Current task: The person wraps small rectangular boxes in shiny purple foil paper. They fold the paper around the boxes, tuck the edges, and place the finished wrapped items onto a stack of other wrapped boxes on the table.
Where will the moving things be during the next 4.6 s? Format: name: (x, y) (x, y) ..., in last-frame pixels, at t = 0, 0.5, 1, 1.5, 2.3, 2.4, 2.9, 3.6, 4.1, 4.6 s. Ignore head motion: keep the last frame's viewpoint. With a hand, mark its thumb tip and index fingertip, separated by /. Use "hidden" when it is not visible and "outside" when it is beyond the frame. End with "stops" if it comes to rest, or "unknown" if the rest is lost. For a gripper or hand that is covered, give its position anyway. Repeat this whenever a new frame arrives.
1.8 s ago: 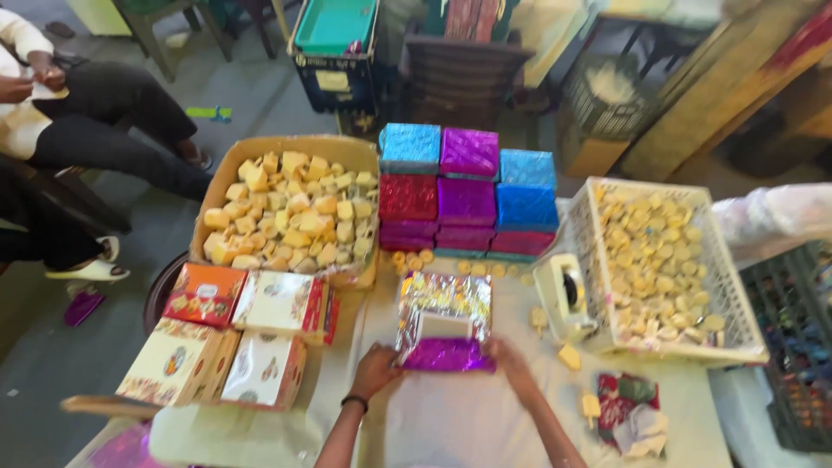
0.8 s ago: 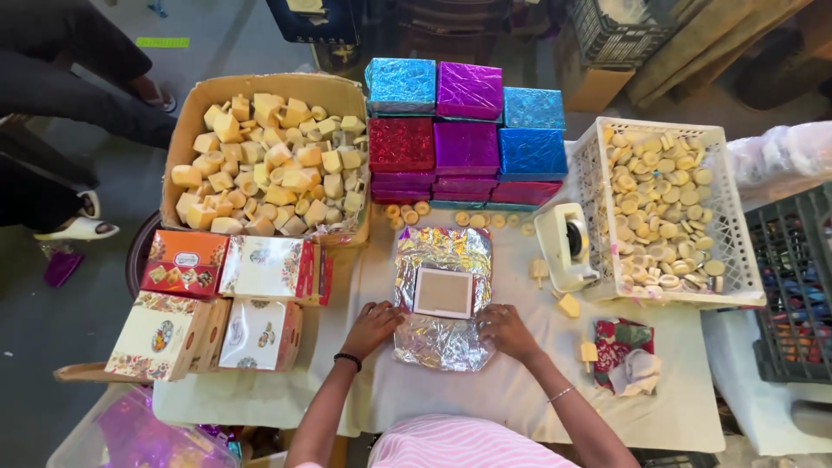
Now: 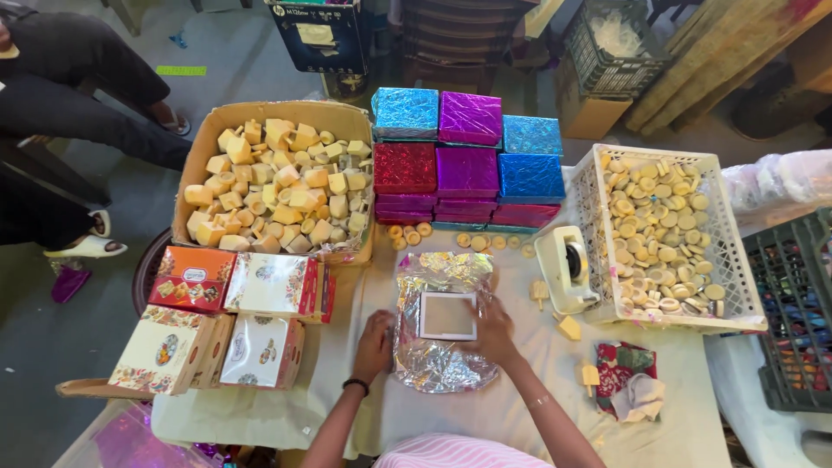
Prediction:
purple foil wrapping sheet: (445, 322) (435, 323) (441, 305) (444, 305) (441, 301) (440, 302) (445, 296) stops
left hand: (386, 335)/(392, 318) (396, 314)/(385, 306) (378, 344)/(397, 330) (397, 329)/(401, 325) (393, 320)/(394, 316) (391, 320)/(393, 311) (418, 314)/(413, 292) (426, 295)/(423, 289) (422, 289)/(422, 287) (434, 261)/(442, 231)
right hand: (457, 354)/(456, 306) (474, 324)/(485, 314) (499, 342)/(488, 330) (486, 326)/(486, 327) (488, 306)/(488, 307) (487, 305)/(488, 306) (488, 300)/(492, 304) (458, 291)/(460, 282) (458, 273)/(453, 267) (443, 262)/(443, 247)

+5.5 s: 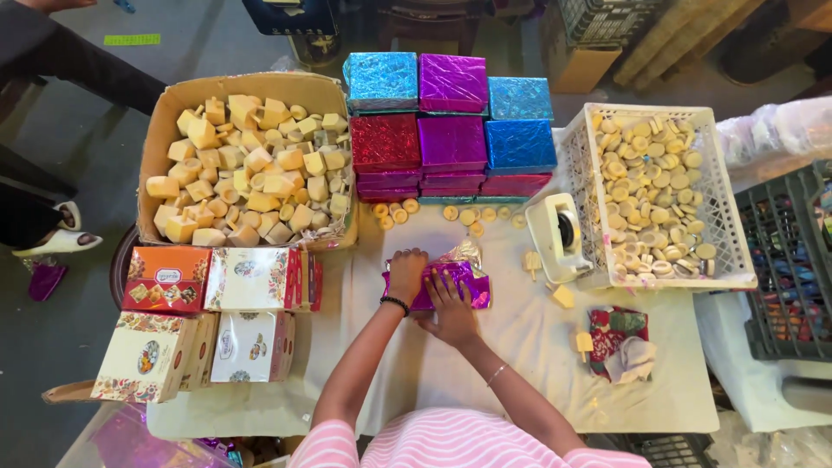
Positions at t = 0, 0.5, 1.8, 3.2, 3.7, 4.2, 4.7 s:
left hand: (419, 264)/(422, 261) (421, 285)/(421, 282) (418, 313)/(423, 283) (425, 303)/(427, 284) (427, 303)/(429, 284) (420, 307)/(422, 288) (420, 307)/(423, 287)
right hand: (415, 322)/(427, 276) (418, 325)/(431, 286) (460, 294)/(450, 285) (593, 256)/(592, 258) (595, 274)/(596, 276) (437, 287)/(443, 266) (437, 288)/(460, 259)

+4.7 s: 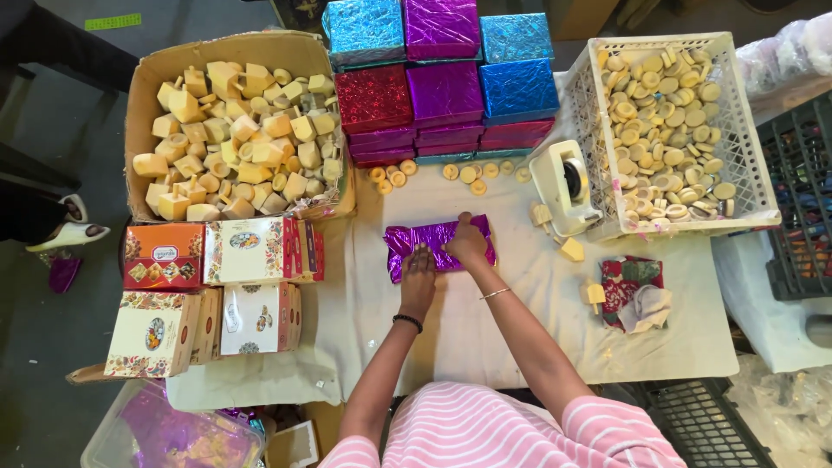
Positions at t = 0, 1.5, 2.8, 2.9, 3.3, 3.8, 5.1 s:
purple foil wrapping sheet: (438, 244) (438, 284) (453, 269) (450, 264) (452, 263) (452, 260) (450, 251)
left hand: (426, 269)/(428, 249) (437, 291)/(434, 268) (454, 277)/(443, 240) (451, 277)/(440, 238) (450, 267)/(441, 248) (452, 269)/(440, 248) (458, 279)/(459, 256)
right hand: (442, 249)/(464, 218) (484, 258)/(483, 220) (447, 253)/(434, 248) (453, 250)/(449, 243) (453, 243)/(456, 241) (451, 235)/(454, 235) (470, 233)/(471, 232)

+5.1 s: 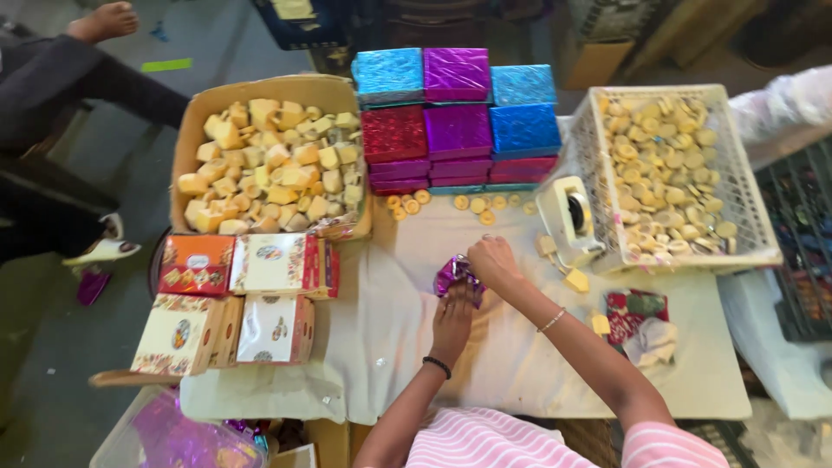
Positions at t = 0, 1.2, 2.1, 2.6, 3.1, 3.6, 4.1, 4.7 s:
left hand: (464, 306)/(467, 284) (464, 304)/(465, 286) (452, 294)/(443, 266) (454, 294)/(451, 273) (459, 292)/(447, 278) (452, 287)/(451, 274) (459, 291)/(447, 272) (458, 291)/(447, 271)
right hand: (477, 262)/(479, 261) (449, 269)/(452, 267) (481, 293)/(481, 287) (448, 296)/(460, 289) (454, 298)/(460, 291) (443, 288)/(450, 256) (477, 271)/(497, 262) (477, 261)/(473, 242)

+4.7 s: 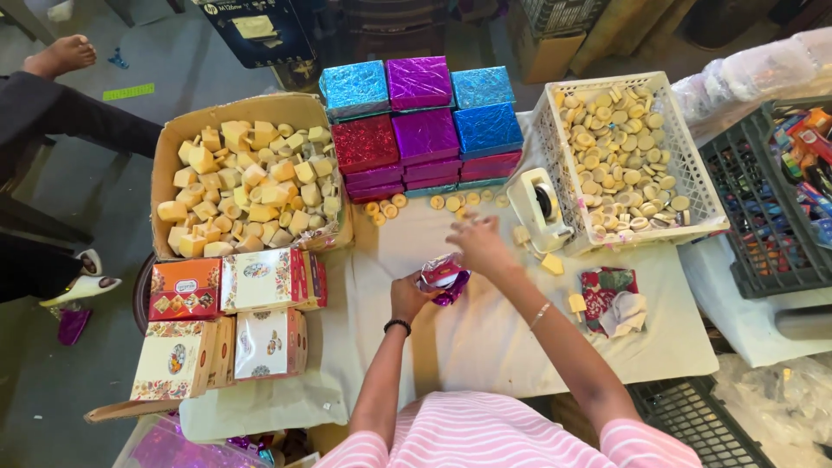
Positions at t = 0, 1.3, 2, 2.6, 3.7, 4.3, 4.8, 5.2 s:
right hand: (458, 260)/(453, 242) (437, 285)/(407, 254) (443, 273)/(413, 249) (469, 325)/(460, 323) (480, 273)/(497, 276) (452, 263)/(452, 261) (431, 274)/(434, 274) (458, 275)/(468, 242)

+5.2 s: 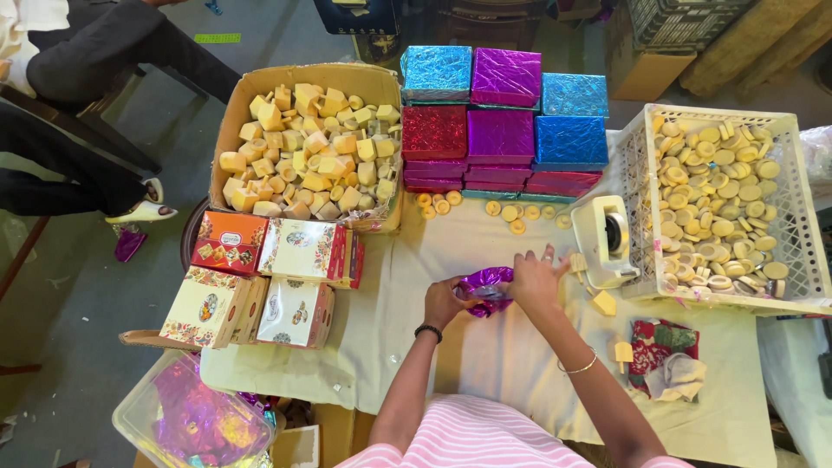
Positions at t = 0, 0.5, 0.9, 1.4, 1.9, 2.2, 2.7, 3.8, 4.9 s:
right hand: (500, 287)/(518, 255) (516, 277)/(510, 263) (493, 279)/(484, 274) (504, 272)/(499, 266) (511, 267)/(510, 250) (521, 269)/(531, 270) (523, 302)/(515, 268) (511, 295)/(503, 292) (513, 301)/(513, 277)

